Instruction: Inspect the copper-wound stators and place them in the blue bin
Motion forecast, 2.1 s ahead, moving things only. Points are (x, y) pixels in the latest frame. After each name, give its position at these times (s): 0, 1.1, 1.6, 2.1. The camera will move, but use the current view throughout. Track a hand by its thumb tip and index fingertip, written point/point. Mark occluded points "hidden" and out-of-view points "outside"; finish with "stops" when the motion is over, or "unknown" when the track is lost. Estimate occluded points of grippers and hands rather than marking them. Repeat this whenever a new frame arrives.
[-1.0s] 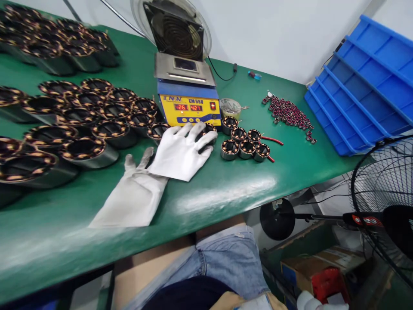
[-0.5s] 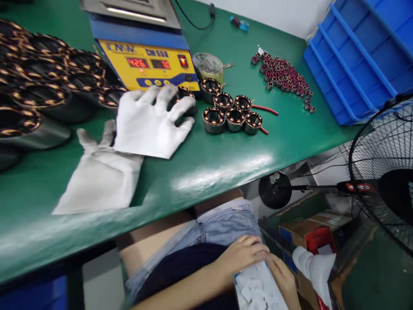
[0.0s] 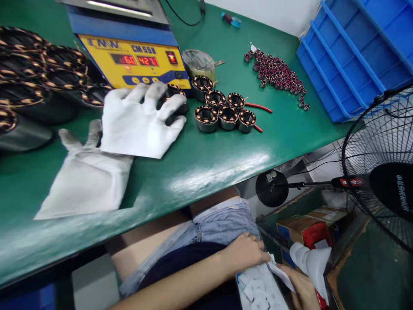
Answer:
white tissue: (281, 274) (250, 179) (175, 175) hidden
right hand: (290, 286)/(276, 271) (262, 167)/(267, 168) (199, 175)/(210, 170) (118, 158)/(142, 112)

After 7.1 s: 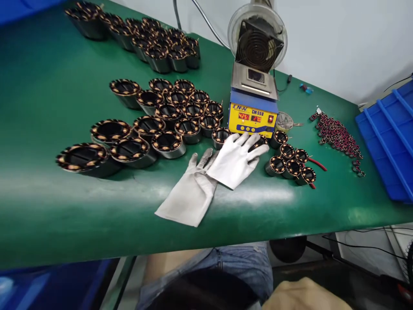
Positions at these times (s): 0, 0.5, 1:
left hand: (257, 155)/(269, 148) (258, 156)/(272, 148) (246, 177)/(259, 154)

